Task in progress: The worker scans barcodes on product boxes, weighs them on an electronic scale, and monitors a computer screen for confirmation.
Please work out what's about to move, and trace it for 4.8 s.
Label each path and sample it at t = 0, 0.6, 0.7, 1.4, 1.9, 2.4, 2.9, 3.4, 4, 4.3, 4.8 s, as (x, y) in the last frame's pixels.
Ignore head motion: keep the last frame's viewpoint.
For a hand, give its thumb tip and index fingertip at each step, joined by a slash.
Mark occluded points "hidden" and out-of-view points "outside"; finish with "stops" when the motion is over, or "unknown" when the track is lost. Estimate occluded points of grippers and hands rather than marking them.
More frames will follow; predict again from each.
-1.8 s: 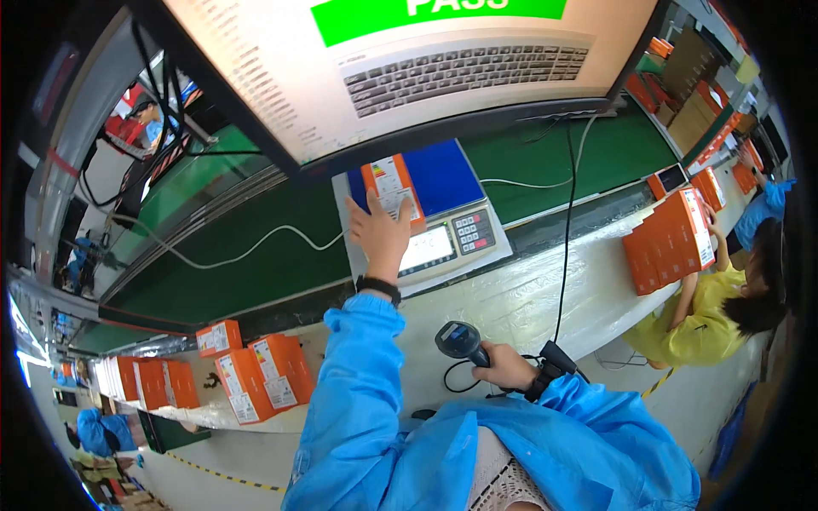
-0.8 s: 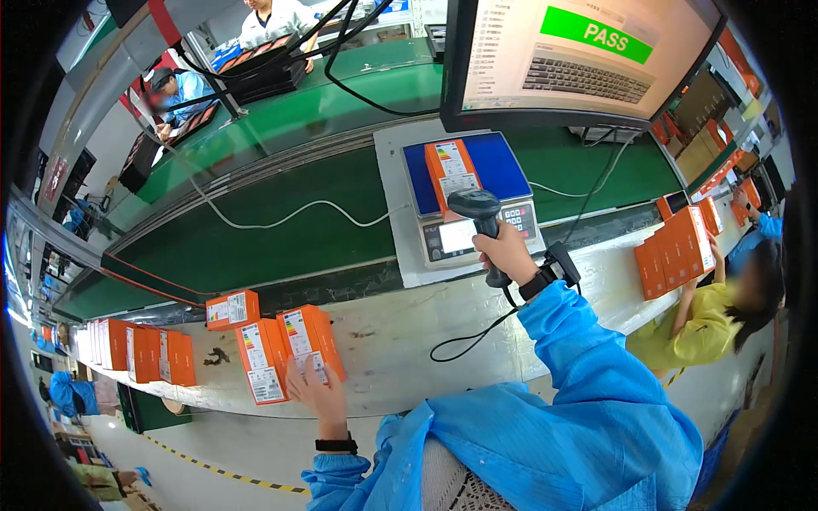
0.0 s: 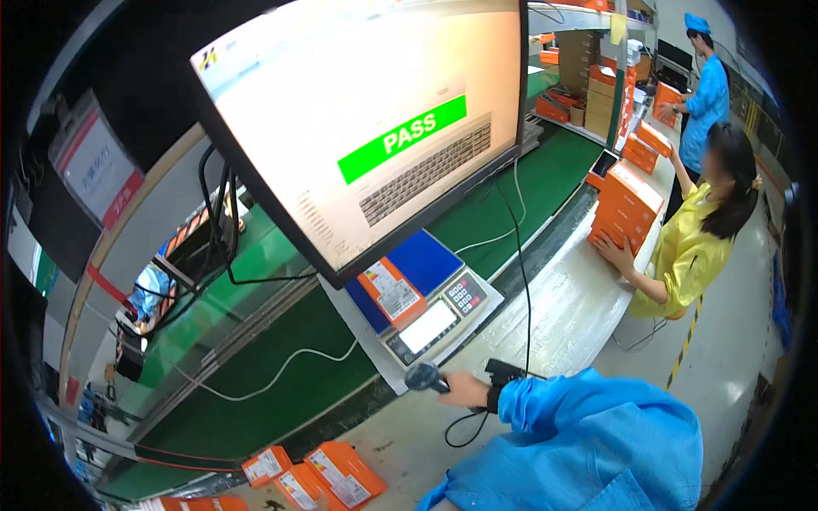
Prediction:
handheld barcode scanner: (424, 378) (439, 384) (439, 384) (439, 384) (439, 384) (438, 384) (415, 324) (405, 300) (427, 380) (436, 378) (437, 383)
orange product box: (390, 290) (390, 290) (382, 287) (561, 312) (567, 308) (573, 304) stops
orange product box: (303, 489) (298, 490) (292, 477) (376, 289) (391, 283) (388, 283) (388, 283) (388, 283) (388, 283) (388, 283) (387, 291)
orange product box: (345, 474) (345, 474) (345, 474) (345, 474) (345, 474) (345, 474) (345, 474) (345, 474) (345, 474) (353, 465) (351, 447)
left hand: (323, 489)/(288, 492) (324, 502)/(280, 498) (323, 496)/(278, 492) (388, 288)/(343, 285) (385, 289)/(350, 290) (346, 476)/(311, 484) (373, 472)/(333, 480) unknown
right hand: (438, 397)/(439, 383) (405, 338)/(413, 303) (383, 320)/(396, 276) (571, 346)/(578, 300) (569, 329)/(575, 296) (454, 401)/(453, 376) (424, 349)/(432, 339) (412, 319)/(421, 317) (434, 393)/(437, 378) (430, 385)/(443, 363) (399, 326)/(403, 287)

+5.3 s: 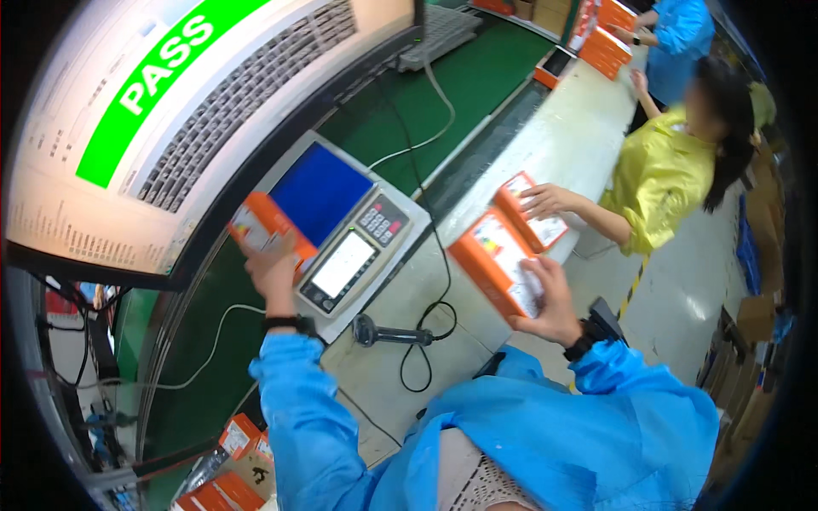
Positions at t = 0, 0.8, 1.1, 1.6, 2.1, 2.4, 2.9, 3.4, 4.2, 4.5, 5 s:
handheld barcode scanner: (367, 331) (367, 331) (371, 324) (314, 245) (308, 244) (310, 244) (327, 272) (361, 320) (365, 328) stops
orange product box: (498, 266) (500, 231) stops
orange product box: (271, 234) (285, 229) (285, 229) (285, 229) (285, 229) (285, 229) (285, 229) (285, 229) (417, 273) (529, 211) (510, 215)
orange product box: (283, 457) (283, 457) (283, 457) (283, 457) (283, 457) (283, 457) (283, 457) (274, 457) (259, 272) (284, 227) (286, 228)
left hand: (292, 237)/(239, 238) (277, 359)/(246, 363) (320, 430)/(292, 439) (300, 448)/(279, 466) (301, 448)/(282, 465) (300, 448)/(282, 465) (301, 446)/(280, 464) (288, 451)/(265, 460) (268, 258)/(229, 266) (298, 207)/(252, 221) (247, 302)/(215, 310)
right hand: (516, 320)/(523, 264) (462, 280)/(461, 254) (388, 342)/(389, 320) (331, 271)/(340, 261) (325, 266)/(334, 253) (327, 267)/(336, 252) (344, 294)/(353, 276) (359, 334)/(367, 295) (455, 318)/(446, 254) (536, 250)/(554, 202) (499, 247)/(511, 207)

